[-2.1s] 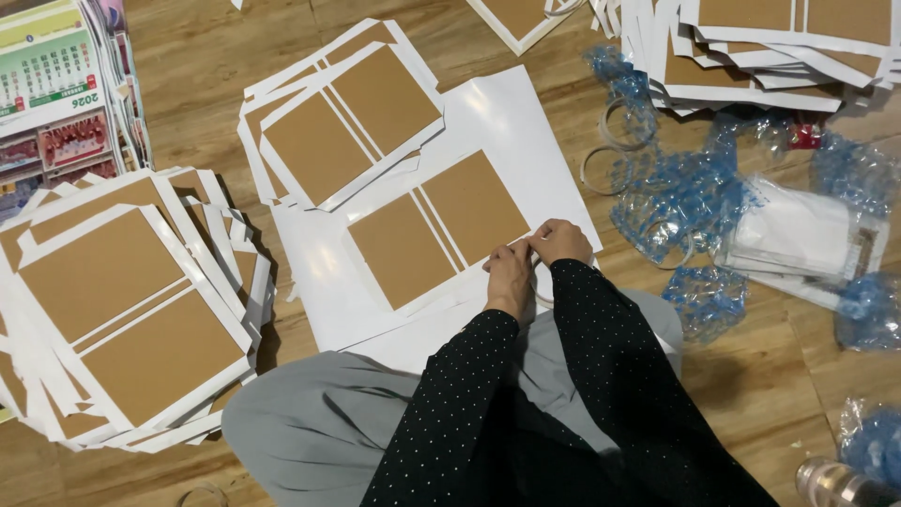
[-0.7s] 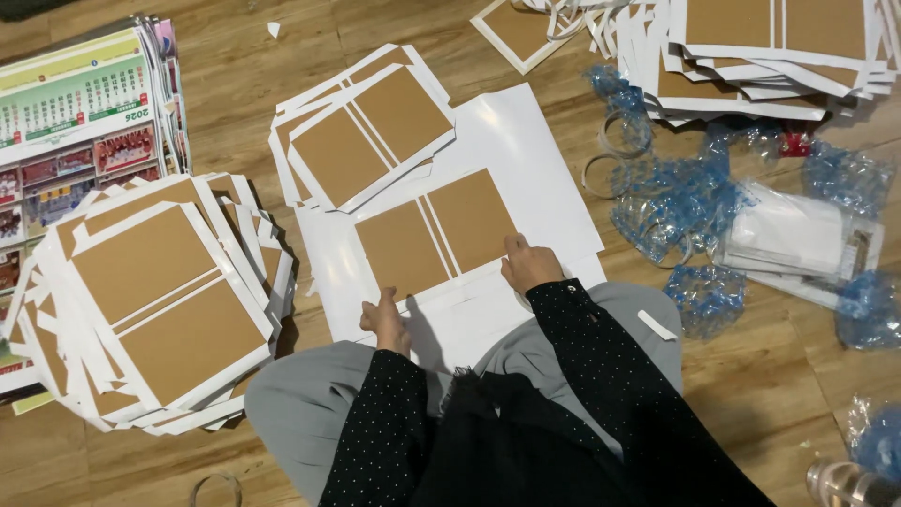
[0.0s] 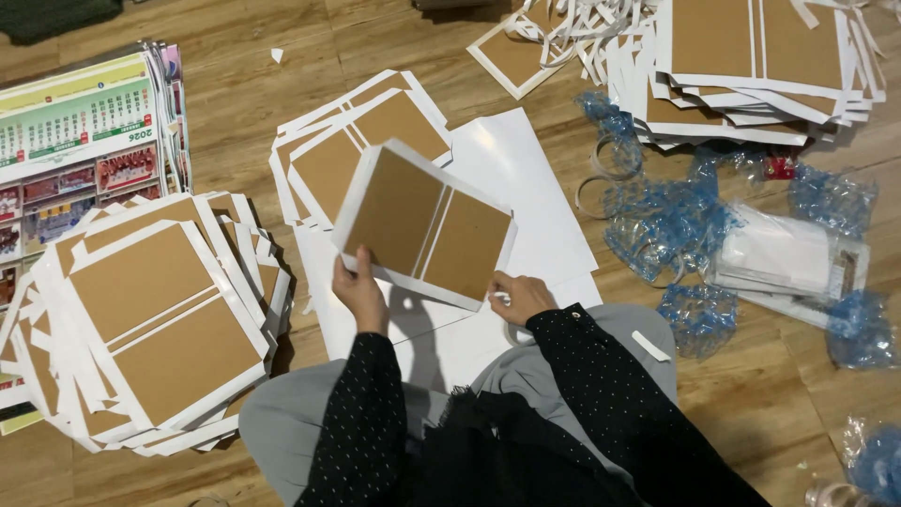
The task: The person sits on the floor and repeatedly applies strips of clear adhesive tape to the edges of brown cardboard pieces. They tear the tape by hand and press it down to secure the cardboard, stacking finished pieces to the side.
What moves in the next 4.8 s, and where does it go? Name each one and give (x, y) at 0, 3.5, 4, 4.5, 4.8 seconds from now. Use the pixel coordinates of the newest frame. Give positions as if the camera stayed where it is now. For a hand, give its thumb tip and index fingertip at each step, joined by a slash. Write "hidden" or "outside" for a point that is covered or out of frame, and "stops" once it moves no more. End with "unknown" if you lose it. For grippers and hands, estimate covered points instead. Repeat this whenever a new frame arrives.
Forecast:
brown cardboard cover with white edges: (429, 230) (410, 220) stops
white adhesive tape roll: (520, 330) (507, 326) (507, 325) (507, 320) (485, 315)
right hand: (491, 301)/(494, 290) (482, 288)/(491, 271) (483, 289)/(491, 270) (481, 283)/(492, 263) (463, 285)/(475, 262)

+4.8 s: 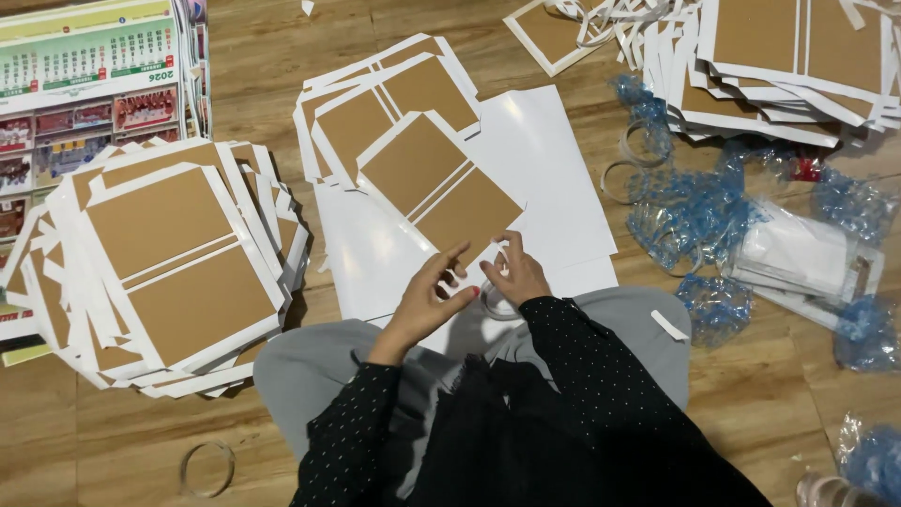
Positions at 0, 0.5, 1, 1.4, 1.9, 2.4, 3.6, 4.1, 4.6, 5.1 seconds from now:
white adhesive tape roll: (503, 299) (478, 320) (475, 361) (471, 294) (486, 290) (499, 291) (509, 306) (502, 296) (491, 286) (490, 299)
left hand: (478, 303)/(465, 244) (476, 284)/(475, 301) (507, 338)/(489, 344) (465, 270)/(466, 286) (463, 271)/(459, 270) (463, 276)/(462, 276) (449, 253)/(414, 233) (474, 272)/(463, 258) (459, 277)/(454, 265) (431, 278)/(424, 263)
right hand: (483, 266)/(497, 243) (494, 250)/(482, 256) (501, 231)/(475, 247) (491, 259)/(476, 257) (476, 282)/(477, 268) (481, 279)/(483, 274) (479, 261)/(499, 240) (480, 263)/(480, 258) (468, 275)/(470, 270) (465, 276)/(466, 273)

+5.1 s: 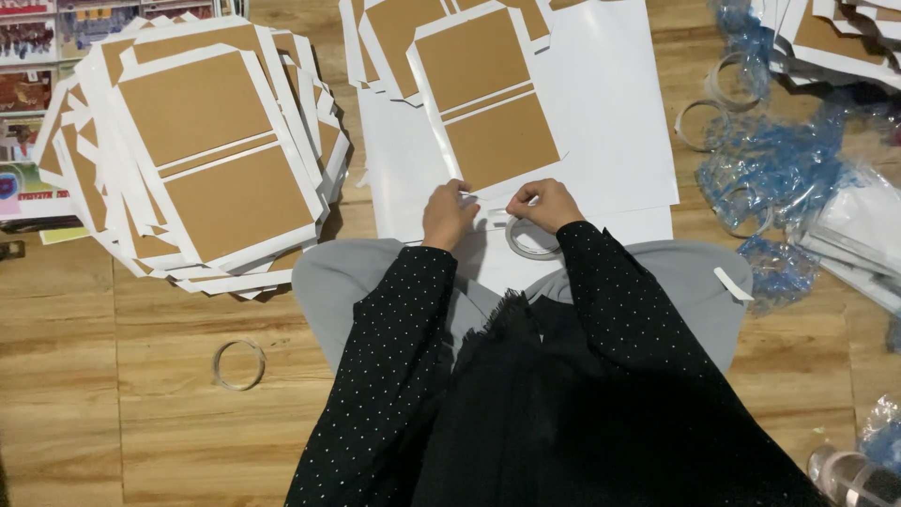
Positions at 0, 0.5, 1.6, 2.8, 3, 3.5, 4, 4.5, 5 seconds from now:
white adhesive tape roll: (534, 235) (535, 218) (535, 217) (535, 216) (534, 216) (559, 200) (584, 185) stops
left hand: (473, 206)/(466, 189) (475, 195)/(478, 189) (479, 199)/(479, 191) stops
right hand: (510, 208)/(511, 205) (506, 189)/(511, 187) (504, 191)/(507, 188) (505, 190)/(509, 190) (504, 187)/(509, 189) (522, 180)/(529, 173) (556, 171)/(559, 162) (565, 162)/(568, 160) (568, 162)/(568, 162)

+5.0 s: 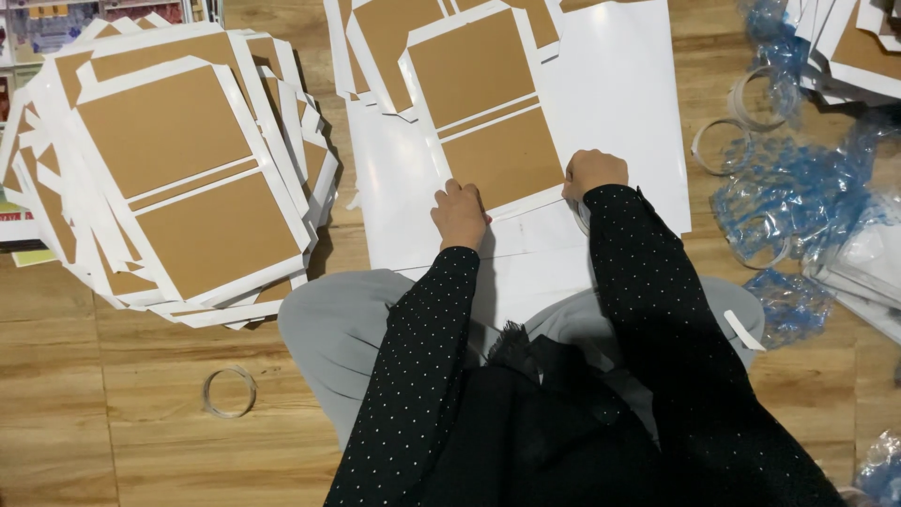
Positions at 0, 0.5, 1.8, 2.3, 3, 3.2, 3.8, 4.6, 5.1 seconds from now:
brown cardboard cover with white edges: (489, 118) (485, 119) (485, 118) (488, 134) (494, 157) (495, 157) (407, 107) (166, 145) (166, 145)
white adhesive tape roll: (591, 210) hidden (570, 239) (563, 266) (568, 294) (570, 291) (569, 293) (544, 272) (546, 341)
left hand: (485, 220)/(472, 201) (478, 205)/(479, 197) (531, 221)/(532, 188) (458, 192)/(428, 186) (464, 221)/(437, 207) (470, 231)/(446, 208) (346, 172)/(317, 142) (518, 268)/(500, 216) (558, 327)/(542, 316)
right hand: (573, 186)/(573, 185) (573, 184)/(574, 182) (578, 190)/(589, 181) (552, 222)/(564, 213) (558, 253)/(569, 241) (559, 252)/(571, 241) (564, 247)/(585, 231) (556, 234)/(563, 219) (569, 266)/(540, 303)

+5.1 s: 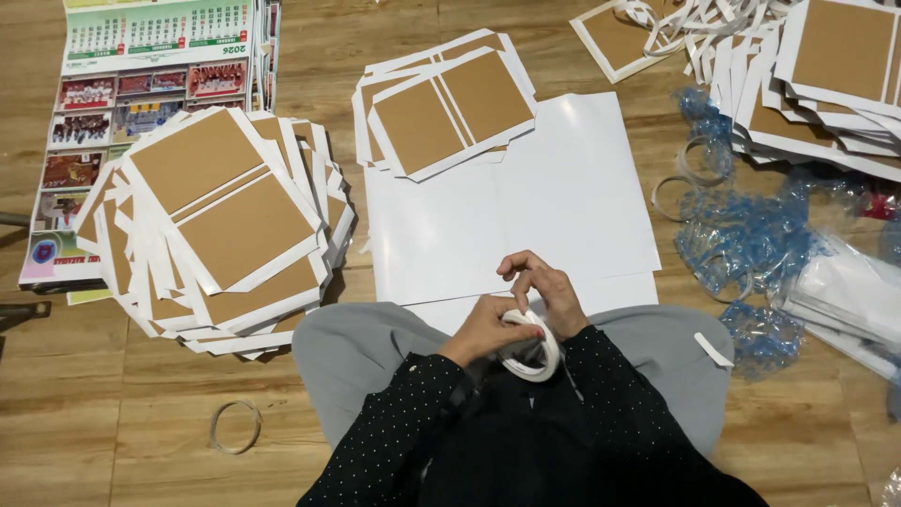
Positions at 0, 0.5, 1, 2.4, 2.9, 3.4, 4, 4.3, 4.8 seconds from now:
white adhesive tape roll: (529, 348) (541, 347) (517, 291) (535, 279) (536, 283) (536, 288) (539, 292) (538, 291) (538, 303)
brown cardboard cover with white edges: (453, 111) (453, 111) (453, 111) (463, 99) (499, 141) (519, 179) (517, 198) stops
left hand: (539, 334)/(525, 326) (557, 345)/(538, 335) (496, 253)/(495, 252) (420, 167)/(410, 169) (452, 210)/(444, 212) (464, 240)/(455, 241) (464, 254)/(434, 242) (514, 270)/(515, 258) (513, 270)/(510, 272)
right hand: (538, 267)/(519, 306) (568, 244)/(517, 249) (520, 284)/(523, 271) (544, 259)/(543, 258) (543, 263)/(543, 262) (542, 265)/(542, 264) (543, 266)/(545, 262) (539, 271)/(538, 262) (529, 277)/(531, 272)

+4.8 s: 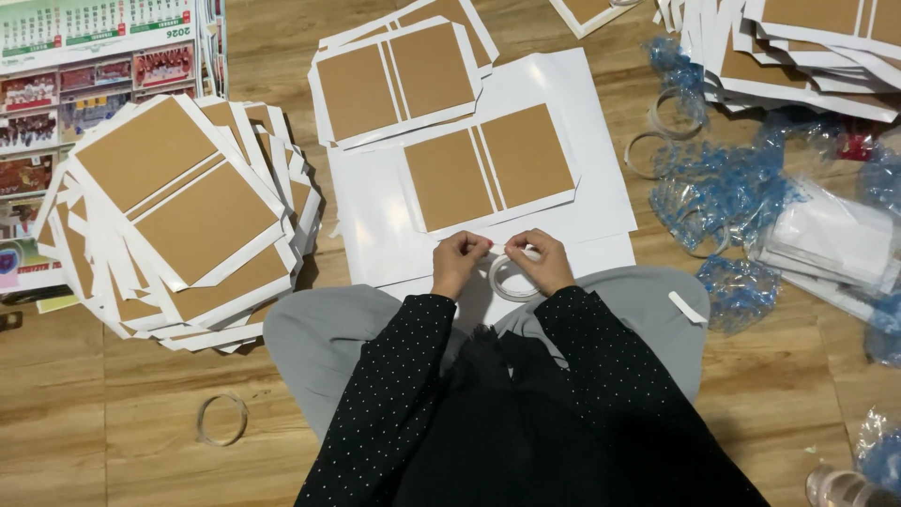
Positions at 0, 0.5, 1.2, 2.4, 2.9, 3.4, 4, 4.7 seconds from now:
white adhesive tape roll: (517, 275) (521, 286) (512, 274) (481, 253) (482, 255) (487, 252) (542, 226) (602, 219)
left hand: (490, 244)/(488, 245) (483, 261)/(483, 262) (429, 231)/(428, 228) (429, 235)/(432, 224) (439, 236)/(434, 224) (437, 234)/(431, 215) (433, 231)/(430, 210) (439, 239)/(426, 213)
right hand: (505, 249)/(506, 244) (504, 259)/(505, 255) (488, 250)/(490, 247) (457, 225)/(460, 225) (458, 224)/(461, 227) (460, 225)/(463, 224) (507, 213)/(514, 206) (572, 197)/(577, 194)

